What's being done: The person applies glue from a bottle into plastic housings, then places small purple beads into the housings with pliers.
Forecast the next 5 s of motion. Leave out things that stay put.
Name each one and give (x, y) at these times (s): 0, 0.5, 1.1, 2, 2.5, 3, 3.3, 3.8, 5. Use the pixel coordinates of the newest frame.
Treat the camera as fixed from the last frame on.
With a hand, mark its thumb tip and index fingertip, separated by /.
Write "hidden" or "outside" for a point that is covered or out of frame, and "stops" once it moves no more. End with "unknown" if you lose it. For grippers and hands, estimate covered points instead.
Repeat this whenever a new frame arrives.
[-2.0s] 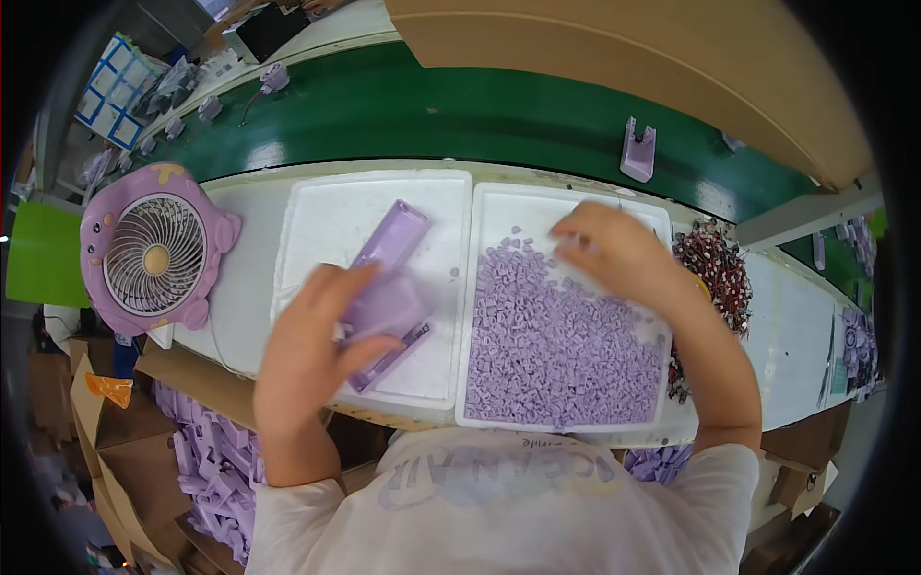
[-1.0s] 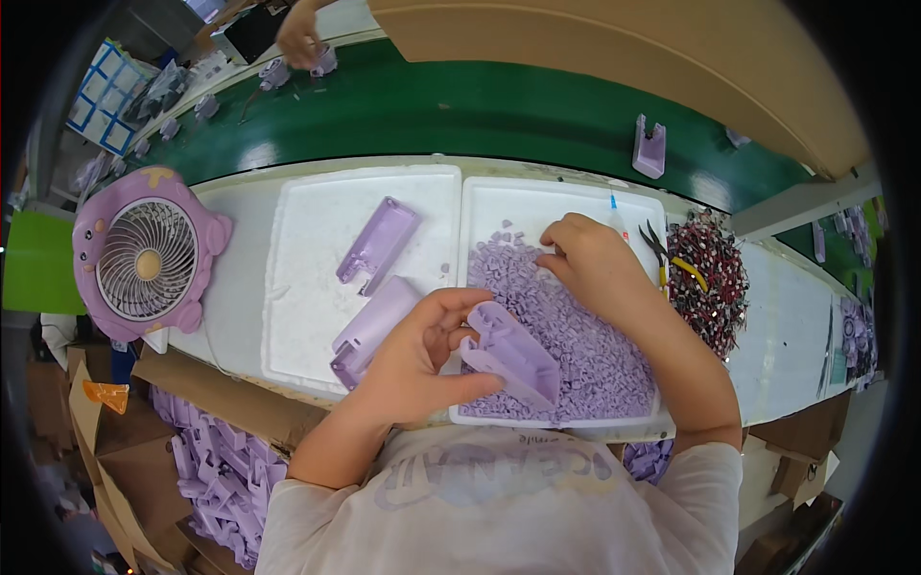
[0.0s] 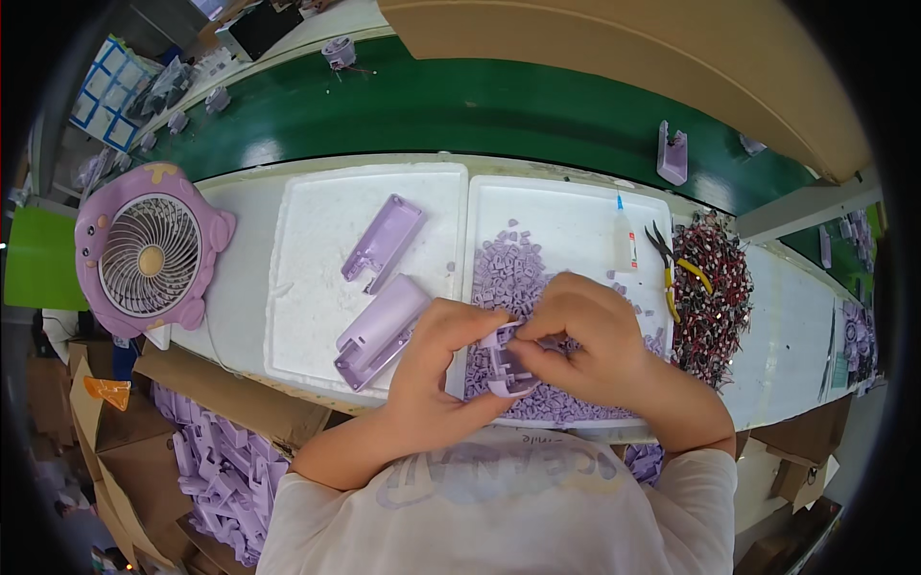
purple plastic housing: (507, 359) (529, 341) (482, 350) (496, 362) (496, 362) (485, 350) (409, 338) (441, 345) (478, 372)
glue bottle with blue tip: (625, 240) (625, 240) (630, 236) (646, 347) (645, 352) (677, 296) (648, 210) (632, 217) (632, 217)
small purple plastic button: hidden hidden hidden hidden hidden hidden hidden (537, 248) (521, 326)
left hand: (510, 387)/(503, 317) (528, 388)/(521, 301) (478, 341)/(498, 303) (502, 353)/(517, 305) (501, 356)/(518, 303) (479, 340)/(479, 272) (338, 310)/(411, 253) (295, 412)/(487, 280) (520, 398)/(514, 307)
right hand: (520, 344)/(532, 332) (540, 317)/(552, 312) (635, 260)/(626, 241) (579, 351)/(586, 319) (576, 361)/(583, 329) (621, 282)/(630, 255) (659, 229)/(641, 201) (555, 255)/(547, 244) (532, 330)/(543, 311)

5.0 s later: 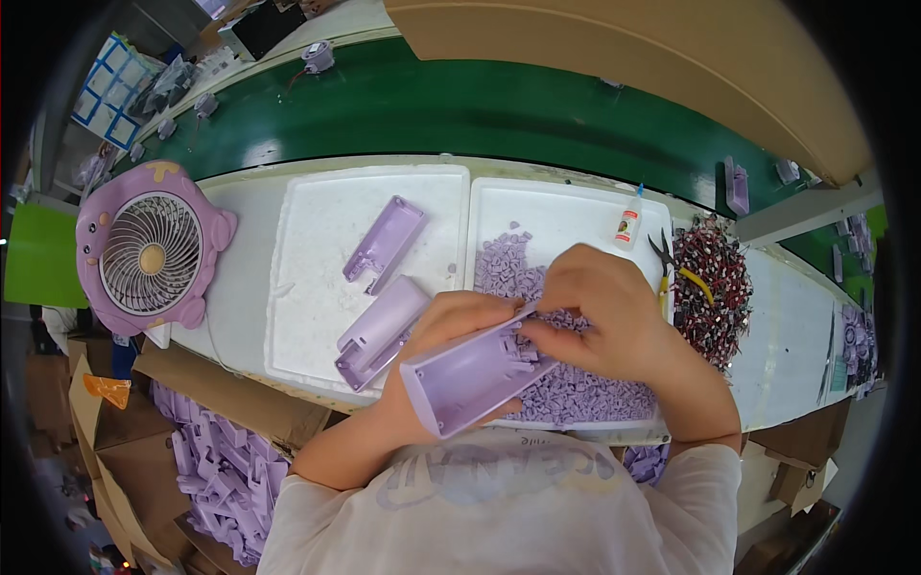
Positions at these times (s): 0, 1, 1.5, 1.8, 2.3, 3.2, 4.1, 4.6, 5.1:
purple plastic housing: (478, 374) (478, 315) (483, 332) (485, 331) (484, 329) (460, 308) (541, 314) (534, 311) (518, 322)
glue bottle with blue tip: (630, 221) (661, 270) (629, 357) (630, 361) (631, 361) (627, 218) stops
small circuit board with red and black wires: hidden hidden hidden hidden hidden hidden (582, 333) (556, 336) (563, 289)
left hand: (519, 400)/(514, 308) (465, 294)/(505, 293) (462, 315)/(517, 305) (470, 312)/(521, 303) (471, 308)/(518, 296) (428, 369)/(435, 265) (538, 358)/(552, 335) (537, 355)/(543, 334) (512, 325)/(511, 277)
right hand: (532, 332)/(543, 313) (618, 271)/(630, 249) (582, 386)/(564, 356) (556, 383)/(573, 366) (567, 390)/(561, 363) (681, 224)/(672, 204) (617, 323)/(616, 310) (574, 343)/(573, 324) (569, 304)/(572, 292)

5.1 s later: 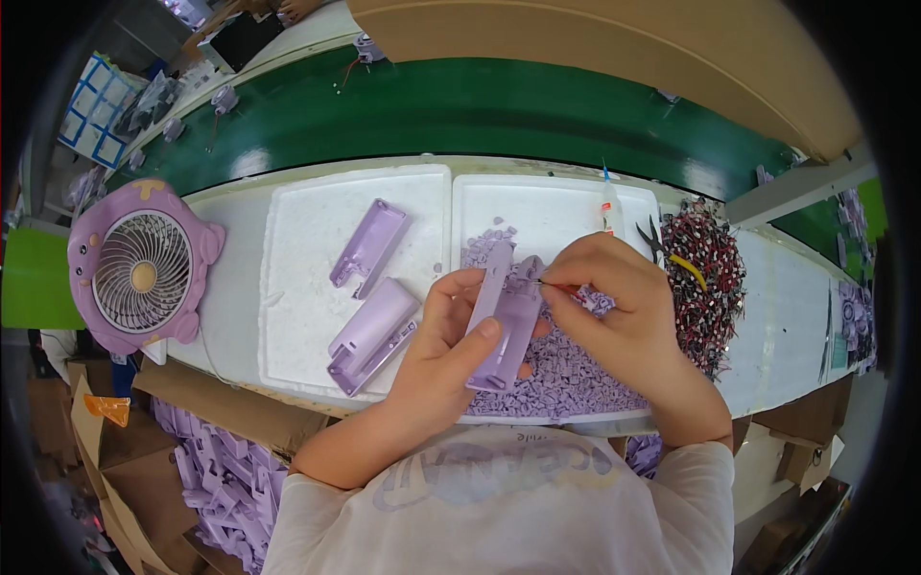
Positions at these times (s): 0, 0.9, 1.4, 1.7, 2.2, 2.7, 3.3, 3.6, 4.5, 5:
purple plastic housing: (504, 319) (506, 324) (506, 324) (504, 318) (497, 316) (489, 315) (493, 312) (484, 307) (570, 135) (570, 135)
purple plastic housing: (370, 247) (370, 247) (370, 247) (370, 247) (370, 247) (370, 247) (370, 247) (370, 247) (359, 238) (433, 284)
small circuit board with red and black wires: (547, 283) (522, 295) (519, 290) (512, 286) (508, 287) (500, 284) (506, 277) (495, 272) hidden hidden
left hand: (497, 322)/(495, 274) (482, 307)/(502, 287) (481, 311)/(495, 290) (485, 304)/(494, 283) (476, 295)/(488, 279) (474, 297)/(483, 279) (466, 285)/(492, 280) (459, 284)/(487, 277) (369, 263)/(333, 238) (467, 330)/(463, 274)
right hand: (554, 298)/(557, 286) (541, 306)/(549, 303) (535, 307)/(543, 302) (531, 302)/(534, 298) (532, 297)/(531, 293) (523, 297)/(520, 294) (536, 289)/(521, 259) (539, 301)/(536, 278) (581, 177)/(583, 171) (565, 277)/(563, 266)

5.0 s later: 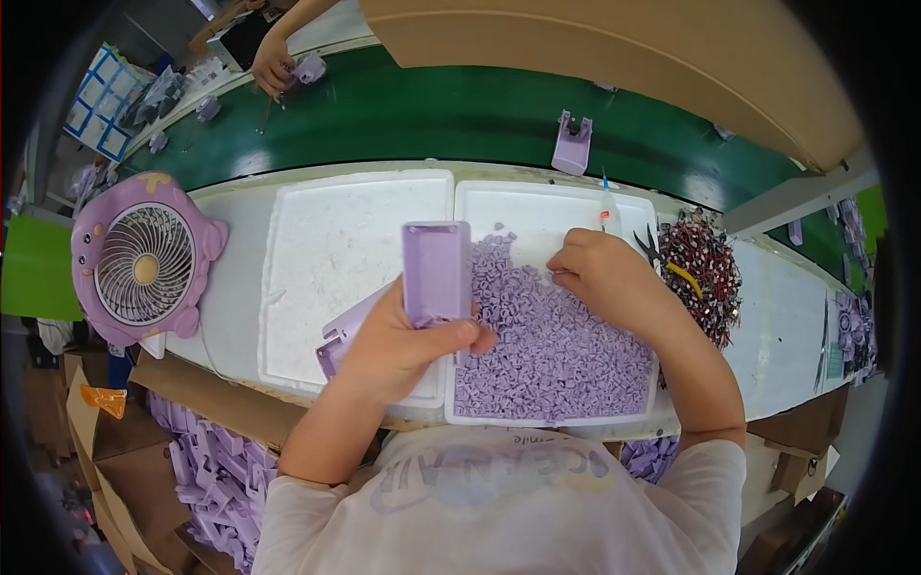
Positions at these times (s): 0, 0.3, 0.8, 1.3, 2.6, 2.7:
purple plastic housing: (436, 285) (460, 294) (467, 291) (460, 294) (484, 362) (483, 359)
small purple plastic button: hidden (550, 271) (509, 311) (500, 315) (523, 321) (522, 321)
left hand: (468, 329)/(465, 276) (485, 323)/(483, 285) (497, 307)/(498, 292) (493, 304)/(492, 297) (527, 388)/(489, 313) (527, 387)/(491, 311)
right hand: (563, 282)/(562, 271) (560, 276)/(558, 265) (523, 316)/(524, 314) (519, 324)/(513, 309) (528, 326)/(545, 305) (528, 327)/(544, 304)

